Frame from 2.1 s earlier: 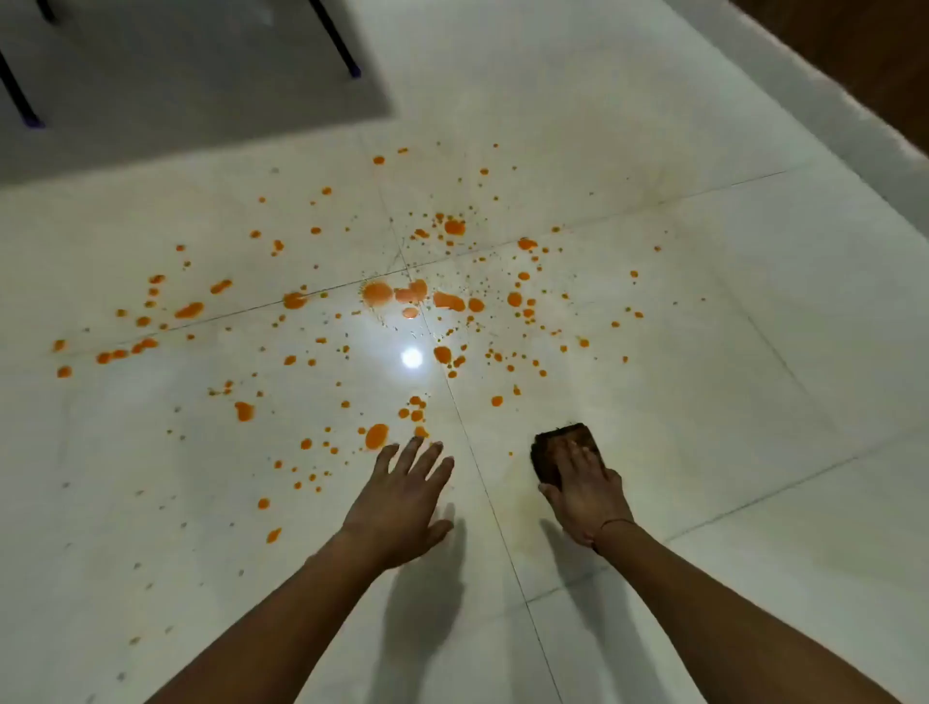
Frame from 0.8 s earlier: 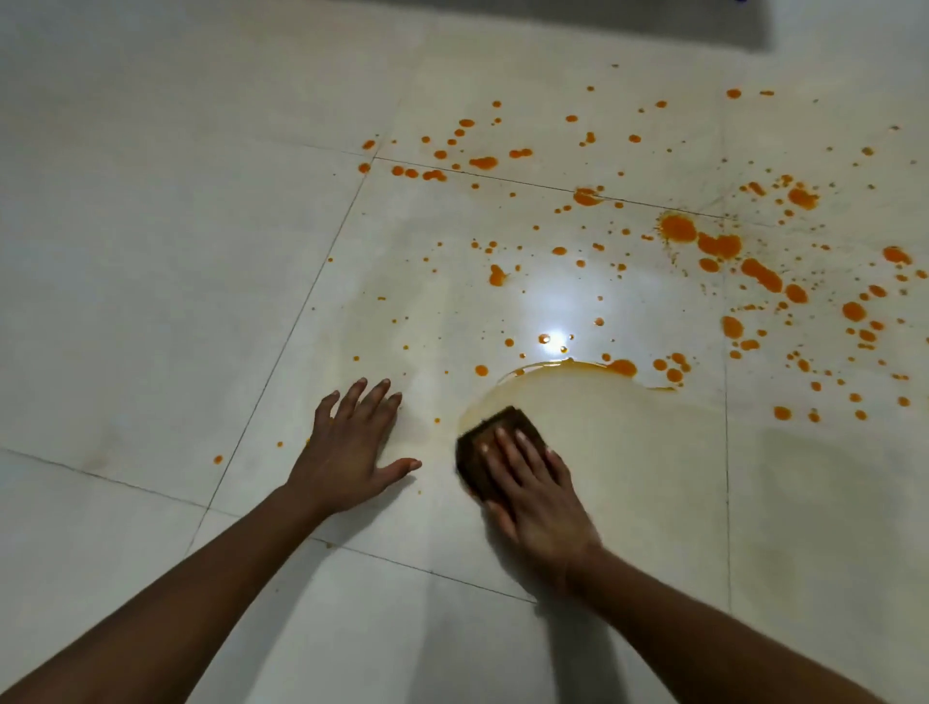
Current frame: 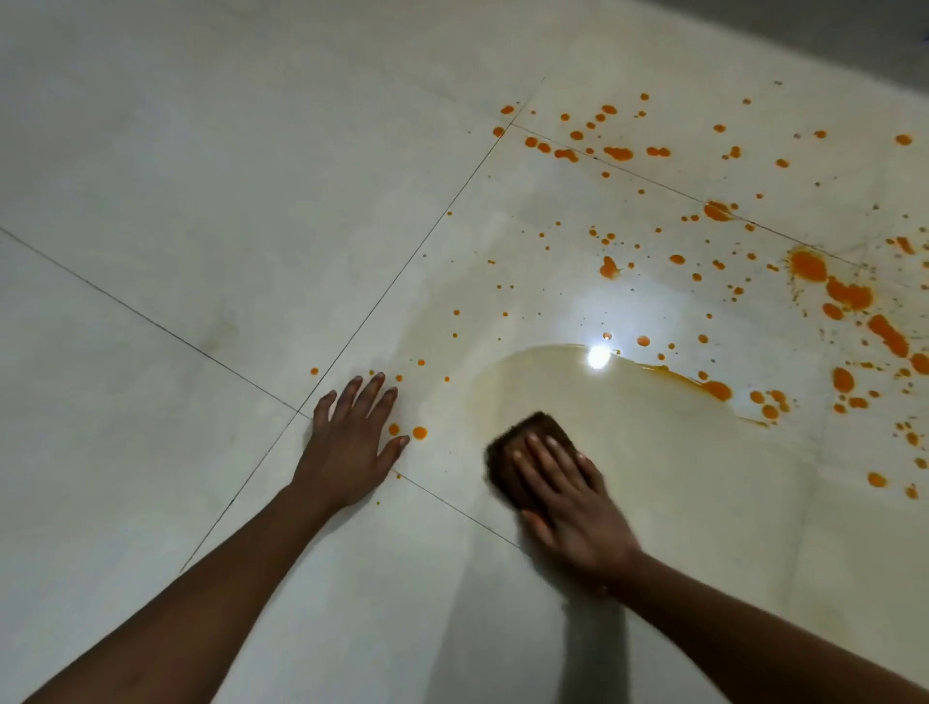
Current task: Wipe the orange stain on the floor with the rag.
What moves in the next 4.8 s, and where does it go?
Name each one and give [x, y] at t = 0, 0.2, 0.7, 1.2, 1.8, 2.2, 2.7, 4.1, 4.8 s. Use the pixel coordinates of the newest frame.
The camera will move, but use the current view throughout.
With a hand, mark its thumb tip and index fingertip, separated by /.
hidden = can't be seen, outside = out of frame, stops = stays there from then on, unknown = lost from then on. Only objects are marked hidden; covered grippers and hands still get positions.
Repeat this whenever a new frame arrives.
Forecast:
dark brown folded rag: [531, 457] [537, 371] [394, 411] [398, 502] [315, 356] [348, 382] [435, 327] [483, 345] [424, 255]
left hand: [404, 436]/[387, 399] [374, 448]/[357, 408] [303, 439]/[294, 407] [282, 435]/[285, 402] [275, 437]/[278, 403] [276, 439]/[279, 405] [372, 354]/[345, 322] [404, 405]/[363, 319] [362, 274]/[356, 199]
right hand: [526, 513]/[518, 453] [511, 404]/[526, 357] [392, 462]/[385, 404] [414, 571]/[383, 504] [313, 397]/[313, 353] [351, 437]/[341, 379] [429, 369]/[428, 322] [500, 392]/[472, 349] [431, 287]/[417, 253]

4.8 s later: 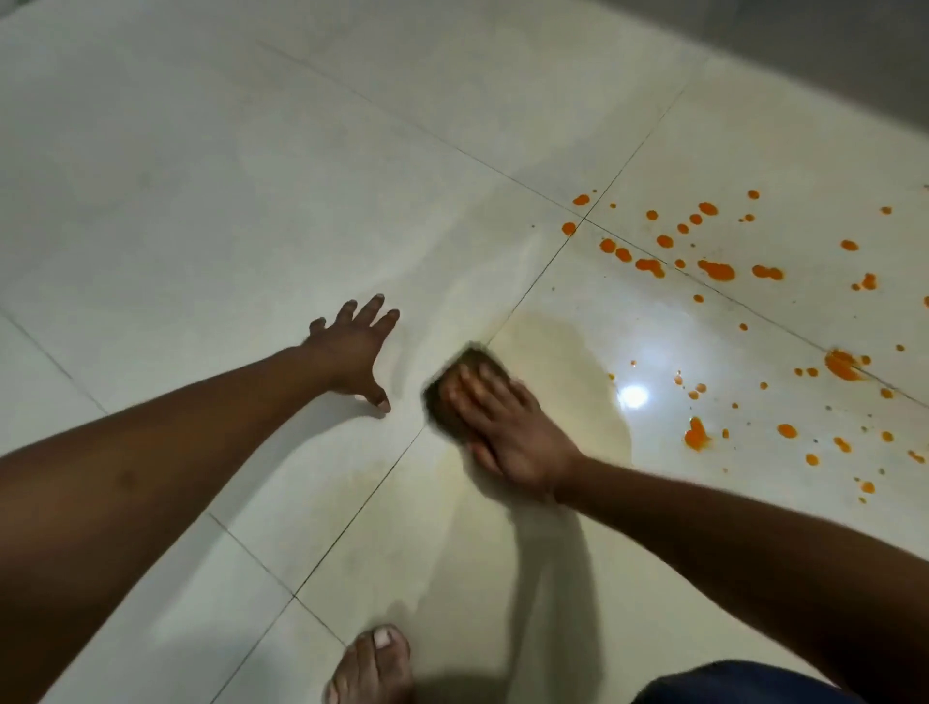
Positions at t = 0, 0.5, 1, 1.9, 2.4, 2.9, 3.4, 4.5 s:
dark brown folded rag: [466, 392] [536, 356] [533, 323] [607, 213] [559, 182] [539, 216] [631, 194] [681, 213]
left hand: [389, 409]/[391, 308] [445, 274]/[443, 249] [439, 274]/[441, 248] [492, 219]/[488, 198] [486, 216]/[488, 194] [485, 216]/[487, 196] [485, 215]/[488, 195] [615, 243]/[608, 214]
right hand: [470, 438]/[458, 385] [534, 402]/[527, 348] [526, 365]/[527, 314] [588, 236]/[600, 206] [543, 208]/[558, 179] [534, 253]/[531, 213] [615, 216]/[630, 187] [664, 239]/[683, 203]

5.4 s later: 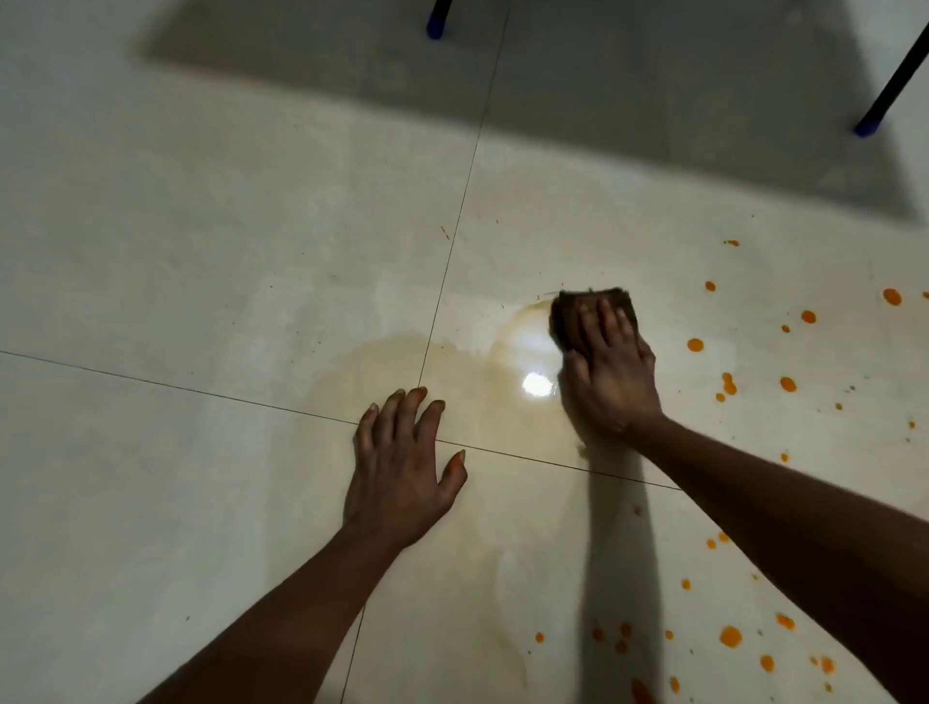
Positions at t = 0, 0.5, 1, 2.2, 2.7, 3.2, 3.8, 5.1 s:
dark brown folded rag: [592, 324] [600, 533] [614, 521] outside outside outside outside outside
left hand: [454, 454]/[432, 408] [458, 455]/[434, 410] [494, 577]/[488, 515] [537, 585]/[555, 502] [612, 666]/[558, 507] outside/[682, 619] outside/[687, 627] outside
right hand: [576, 350]/[584, 301] [615, 587]/[583, 522] [593, 590]/[591, 514] outside outside outside outside outside

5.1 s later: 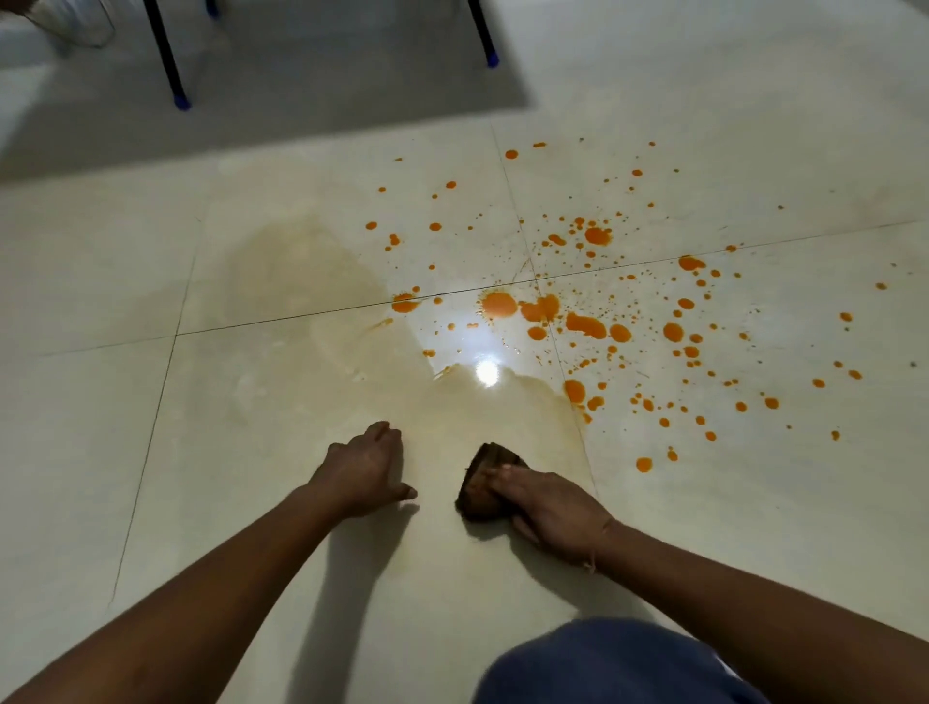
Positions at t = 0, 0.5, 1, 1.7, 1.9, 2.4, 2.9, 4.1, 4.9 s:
dark brown folded rag: [491, 483] [542, 438] [515, 448] [512, 414] [517, 388] [537, 480] [529, 471] [614, 382] [507, 394]
left hand: [417, 489]/[396, 425] [515, 417]/[492, 408] [508, 415]/[519, 413] [491, 424]/[465, 370] [498, 410]/[502, 350] [507, 470]/[506, 467] [481, 444]/[483, 416] [503, 490]/[497, 396] [410, 417]/[439, 346]
right hand: [511, 509]/[486, 477] [563, 424]/[546, 417] [537, 466]/[523, 422] [544, 388]/[526, 367] [542, 405]/[520, 386] [569, 467]/[559, 459] [525, 496]/[517, 454] [593, 399]/[613, 360] [498, 413]/[495, 370]

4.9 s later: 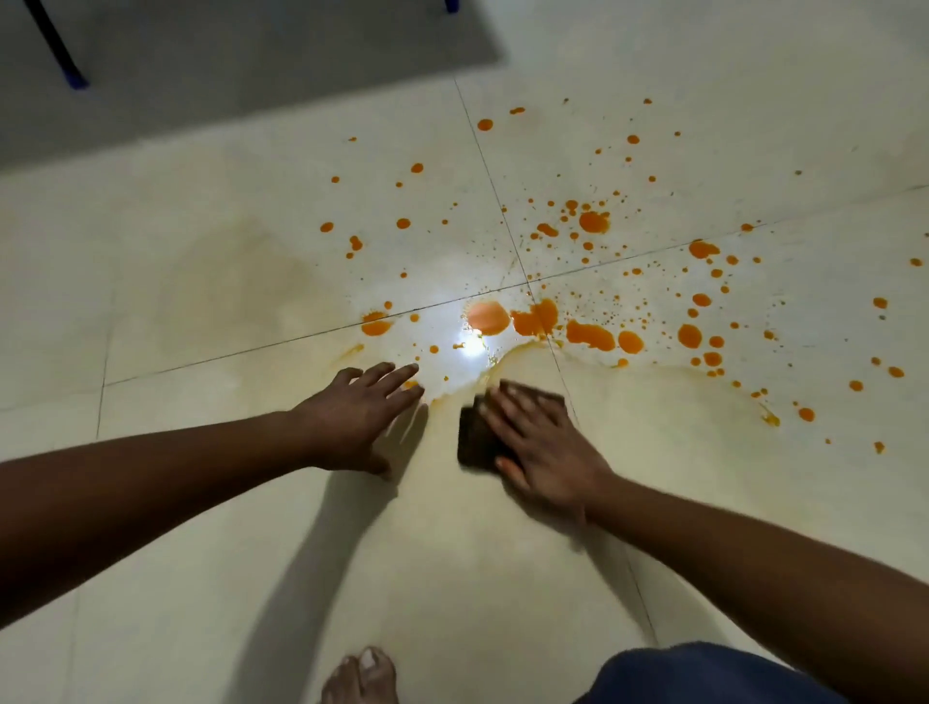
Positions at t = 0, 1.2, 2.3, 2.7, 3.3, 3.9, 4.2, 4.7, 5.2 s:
dark brown folded rag: [507, 427] [389, 279] [397, 269] [384, 264] [331, 335] [500, 317] [482, 339] [498, 348] [463, 334]
left hand: [396, 469]/[422, 377] [313, 364]/[315, 333] [262, 334]/[267, 315] [261, 337]/[267, 316] [260, 338]/[268, 315] [404, 279]/[406, 270] [413, 302]/[415, 283] [412, 301]/[416, 282] [341, 280]/[346, 260]
right hand: [499, 451]/[490, 397] [373, 299]/[383, 256] [385, 287]/[390, 245] [371, 285]/[377, 241] [321, 371]/[315, 314] [517, 285]/[524, 290] [501, 322]/[497, 303] [497, 344]/[502, 306] [440, 363]/[464, 298]

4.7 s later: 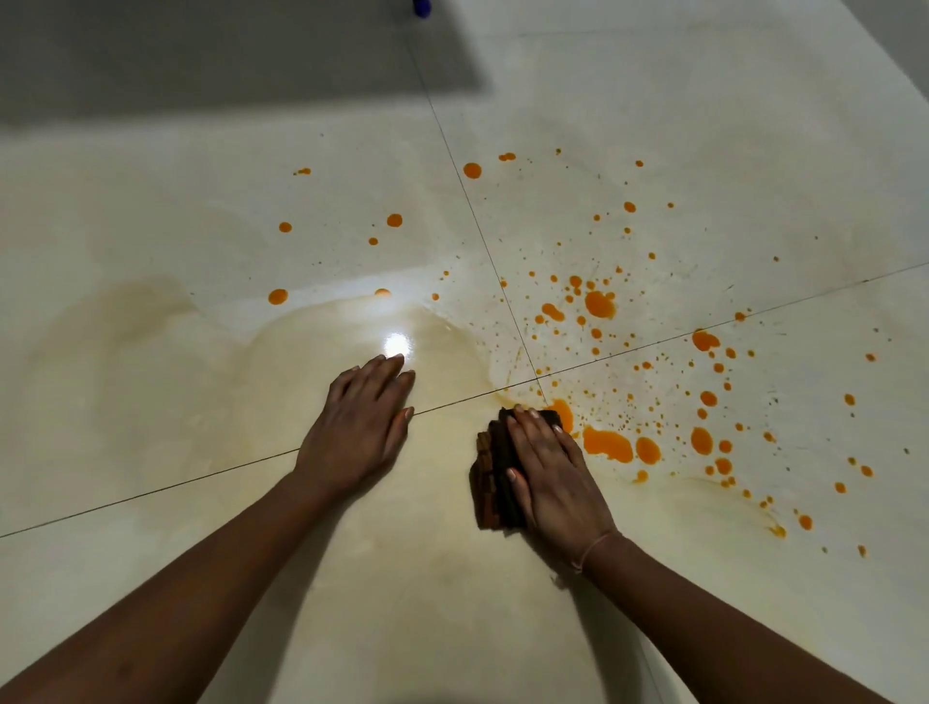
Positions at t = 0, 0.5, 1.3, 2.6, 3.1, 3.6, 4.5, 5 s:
dark brown folded rag: [512, 467] [478, 463] [375, 392] [294, 260] [241, 212] [263, 338] [320, 269] [231, 200]
left hand: [405, 411]/[404, 379] [311, 389]/[312, 352] [186, 347]/[165, 314] [181, 348]/[168, 316] [181, 347]/[164, 310] [173, 348]/[156, 311] [152, 299]/[136, 271] [143, 303]/[139, 276]
right hand: [512, 464]/[513, 413] [452, 501]/[476, 413] [360, 438]/[365, 356] [285, 290]/[284, 240] [221, 235]/[240, 186] [253, 370]/[250, 299] [315, 301]/[306, 255] [233, 231]/[211, 188]

